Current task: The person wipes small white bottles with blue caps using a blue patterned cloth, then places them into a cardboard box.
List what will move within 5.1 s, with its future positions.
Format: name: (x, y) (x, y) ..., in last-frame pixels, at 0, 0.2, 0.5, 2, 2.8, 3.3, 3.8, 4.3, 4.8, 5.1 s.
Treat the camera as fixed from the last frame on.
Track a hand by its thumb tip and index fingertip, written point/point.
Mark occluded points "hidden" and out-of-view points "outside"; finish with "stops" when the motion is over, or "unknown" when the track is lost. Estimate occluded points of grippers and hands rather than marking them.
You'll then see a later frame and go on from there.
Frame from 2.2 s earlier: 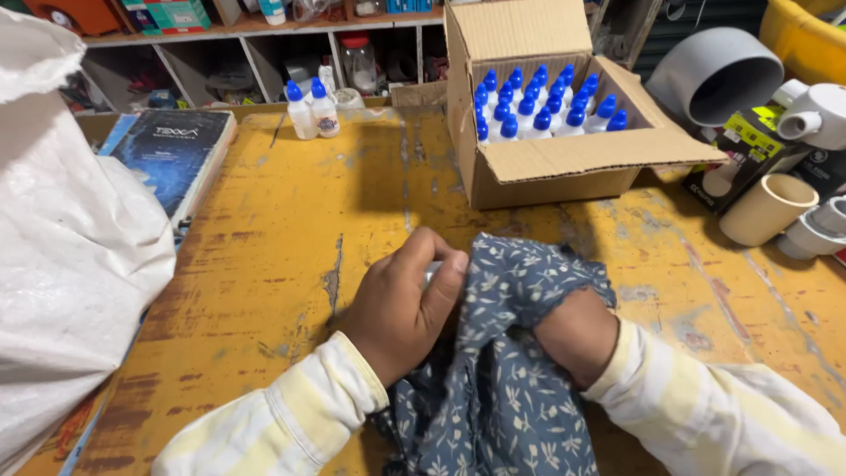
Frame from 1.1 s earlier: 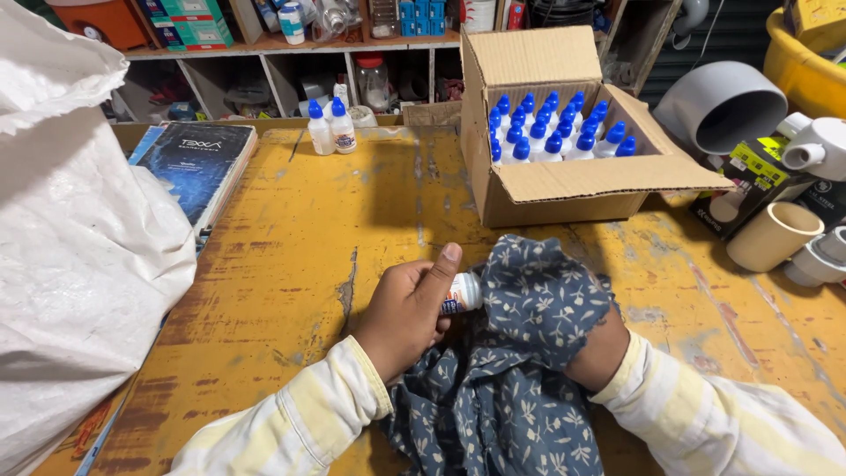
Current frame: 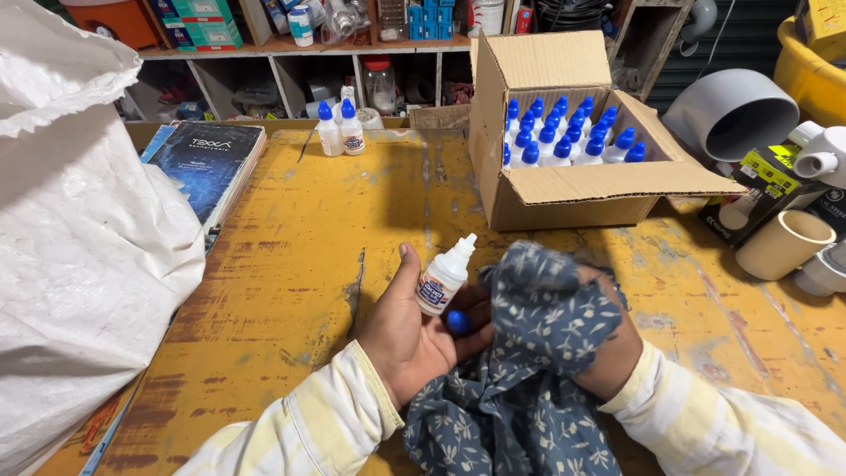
blue floral patterned cloth: (526, 364) (551, 352) (548, 356) (534, 360) (534, 365) (518, 369) (527, 364) (516, 373) (519, 367) (521, 374)
small white dropper bottle: (443, 278) (457, 284) (476, 308) (469, 318) (426, 283) (443, 293) (464, 336) (450, 347) (454, 364) (456, 374)
blue bottle cap: (457, 321) (439, 338) hidden hidden (435, 321) (462, 305) (488, 288) (472, 282) (467, 284) hidden
left hand: (402, 246)/(472, 268) (419, 249)/(470, 286) (516, 301)/(480, 314) (456, 268)/(473, 321) (388, 235)/(444, 261) (404, 244)/(464, 267) (474, 287)/(485, 284) (470, 287)/(484, 298) (476, 284)/(464, 293) (477, 287)/(496, 324)
right hand: (512, 310)/(499, 282) (546, 284)/(531, 260) (501, 323)/(494, 295) (539, 305)/(512, 298) (548, 324)/(523, 304) (494, 342)/(473, 296) (518, 334)/(507, 293) (505, 344)/(485, 313) (521, 326)/(496, 302) (506, 328)/(494, 305)

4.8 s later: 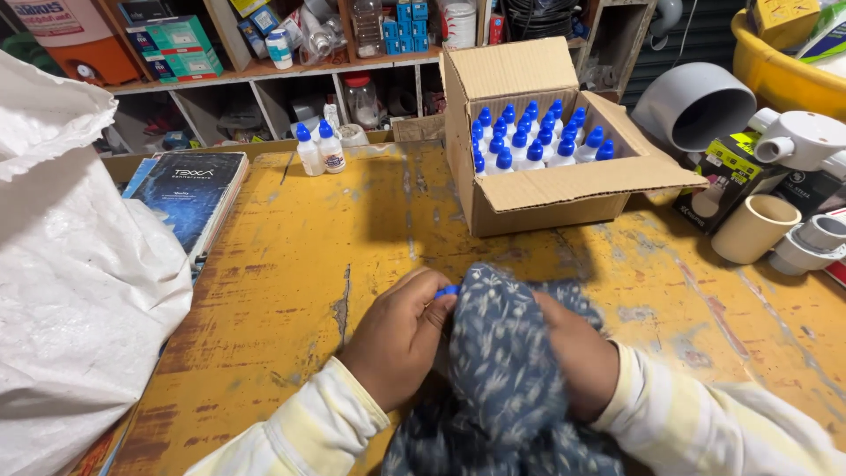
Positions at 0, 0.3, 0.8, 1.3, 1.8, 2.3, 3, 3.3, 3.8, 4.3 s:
blue floral patterned cloth: (506, 370) (506, 378) (511, 375) (503, 380) (519, 373) (514, 356) (521, 365) (502, 356) (500, 365) (499, 390)
small white dropper bottle: (440, 373) (442, 383) (453, 376) (443, 361) (434, 346) (425, 332) (448, 361) (450, 351) (427, 287) (436, 300)
blue bottle cap: (447, 292) hidden hidden hidden (462, 291) (447, 272) (468, 292) (479, 285) (499, 278) (491, 297)
left hand: (454, 292)/(446, 301) (457, 294)/(479, 329) (467, 304)/(470, 329) (455, 291)/(459, 303) (469, 294)/(460, 291) (429, 263)/(453, 284) (444, 281)/(474, 300) (438, 278)/(455, 310) (426, 287)/(422, 266) (448, 298)/(438, 280)
right hand: (505, 328)/(479, 306) (488, 333)/(474, 311) (499, 332)/(477, 311) (502, 354)/(491, 307) (512, 344)/(493, 321) (517, 315)/(499, 291) (482, 304)/(480, 278) (484, 300)/(477, 281) (492, 301)/(497, 267) (485, 318)/(492, 289)

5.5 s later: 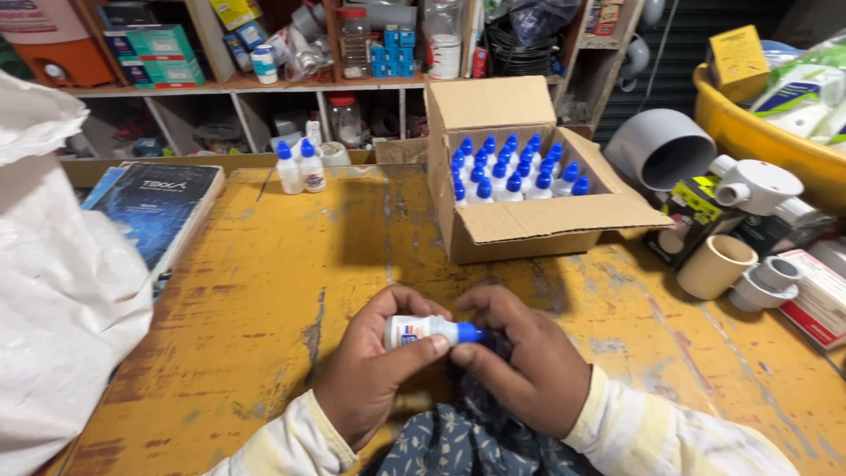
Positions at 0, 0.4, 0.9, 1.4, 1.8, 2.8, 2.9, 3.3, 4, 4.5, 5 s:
blue floral patterned cloth: (469, 434) (469, 435) (475, 414) (541, 336) (555, 334) (547, 335) (543, 333) (549, 323) (478, 438) (455, 411) (493, 420)
small white dropper bottle: (419, 333) (420, 328) (422, 340) (454, 165) (603, 166) hidden hidden hidden hidden hidden hidden
blue bottle cap: (468, 333) (473, 329) (448, 233) (421, 126) (611, 130) hidden hidden hidden hidden hidden hidden
small white dropper bottle: (312, 173) (312, 173) (312, 173) (312, 173) (312, 173) (312, 173) (312, 173) (325, 166) (385, 257) (440, 342) (462, 327)
blue bottle cap: (307, 148) (307, 148) (307, 148) (307, 148) (307, 148) (307, 148) (307, 148) hidden hidden hidden (489, 302)
left hand: (438, 340)/(426, 315) (439, 335)/(426, 310) (449, 354)/(430, 324) (454, 165)/(440, 129) (608, 167)/(609, 131) (294, 149)/(280, 129) (312, 140)/(307, 99) (339, 170)/(334, 152) (446, 321)/(470, 305) (414, 292)/(427, 276) (455, 284)/(474, 328)
right hand: (459, 349)/(464, 310) (460, 348)/(475, 346) (464, 331)/(477, 354) (448, 358)/(456, 361) (462, 367)/(469, 367) (447, 369)/(458, 365) (444, 367)/(458, 363) (453, 359)/(469, 357) (461, 341)/(461, 276) (462, 351)/(445, 311) (516, 300)/(502, 293)

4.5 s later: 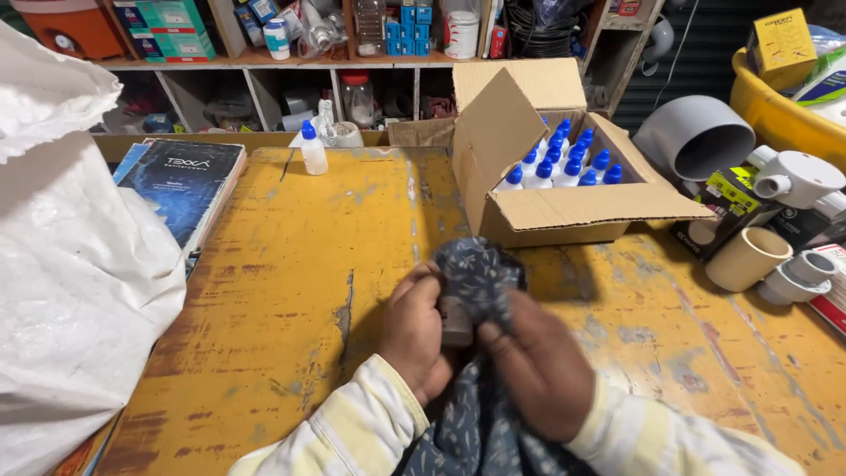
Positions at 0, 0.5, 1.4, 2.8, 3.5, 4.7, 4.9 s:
blue floral patterned cloth: (478, 383) (510, 394) (524, 406) (515, 375) (535, 391) (524, 386) (525, 385)
small white dropper bottle: (455, 321) (477, 307) (468, 343) (443, 288) hidden (467, 312) (462, 302)
blue bottle cap: hidden (506, 284) (520, 340) (474, 253) hidden (499, 308) (491, 298)
left hand: (436, 272)/(448, 257) (477, 265)/(494, 308) (468, 269)/(494, 319) (428, 231)/(493, 253) (505, 300)/(481, 318) (462, 268)/(447, 300) (454, 260)/(437, 295)
right hand: (486, 329)/(469, 290) (537, 282)/(522, 275) (577, 242)/(563, 256) (538, 367)/(504, 336) (533, 310)/(515, 296) (545, 299)/(526, 288) (541, 315)/(525, 308)

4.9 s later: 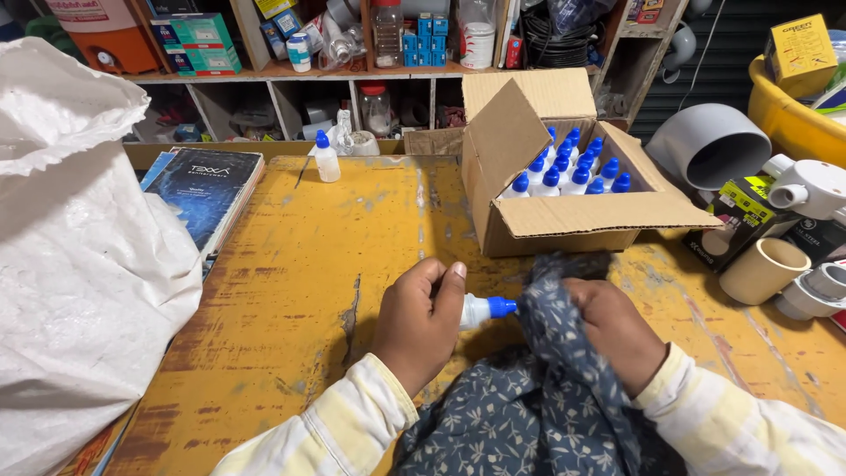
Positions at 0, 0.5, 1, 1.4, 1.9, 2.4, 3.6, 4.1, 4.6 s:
blue floral patterned cloth: (535, 397) (528, 419) (534, 406) (550, 412) (552, 418) (554, 394) (541, 397) (532, 419) (558, 387)
small white dropper bottle: (472, 311) (481, 318) (471, 310) (491, 352) (496, 353) (478, 329) hidden (508, 385) (499, 371)
blue bottle cap: (501, 307) (511, 315) (526, 303) (517, 296) (529, 299) (493, 290) (501, 300) (513, 326) (506, 308)
left hand: (462, 267)/(446, 302) (473, 273)/(455, 303) (457, 268)/(447, 300) (497, 298)/(514, 308) (504, 300)/(506, 311) (486, 283)/(494, 296) (515, 310)/(498, 295) (512, 304)/(519, 345) (492, 295)/(511, 333)
right hand: (552, 326)/(535, 319) (510, 330)/(499, 303) (522, 319)/(518, 291) (531, 310)/(515, 284) (522, 323)/(521, 291) (582, 270)/(589, 278) (558, 302)/(519, 311) (528, 342)/(526, 329) (564, 290)/(553, 296)

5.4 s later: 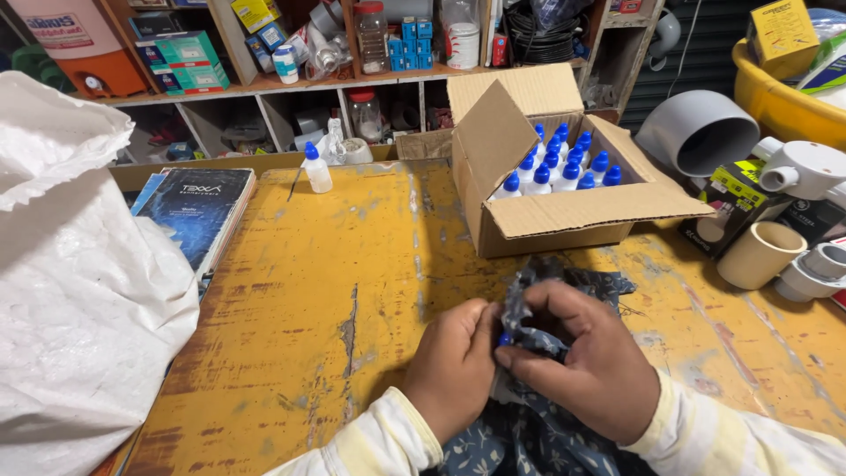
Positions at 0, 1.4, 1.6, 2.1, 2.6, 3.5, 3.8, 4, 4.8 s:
blue floral patterned cloth: (535, 420) (514, 398) (526, 406) (527, 411) (516, 405) (546, 408) (544, 422) (538, 420) (517, 428)
small white dropper bottle: (502, 383) (466, 335) (477, 347) (482, 343) (472, 333) (476, 359) (486, 366) (487, 360) (470, 327)
blue bottle cap: (506, 338) (435, 288) (452, 292) (449, 283) (434, 281) (492, 315) (501, 324) (516, 306) (506, 326)
left hand: (496, 306)/(495, 332) (440, 298)/(442, 295) (453, 291)/(447, 286) (443, 293)/(439, 275) (435, 287)/(432, 285) (488, 309)/(485, 311) (494, 319)/(494, 328) (491, 310)/(495, 328) (461, 282)/(460, 307)
right hand: (506, 356)/(510, 322) (495, 348)/(498, 333) (501, 333)/(511, 337) (518, 311)/(489, 331) (514, 336)/(547, 341) (526, 307)/(520, 329) (507, 341)/(495, 301) (509, 331)/(502, 306) (501, 346)/(501, 315)

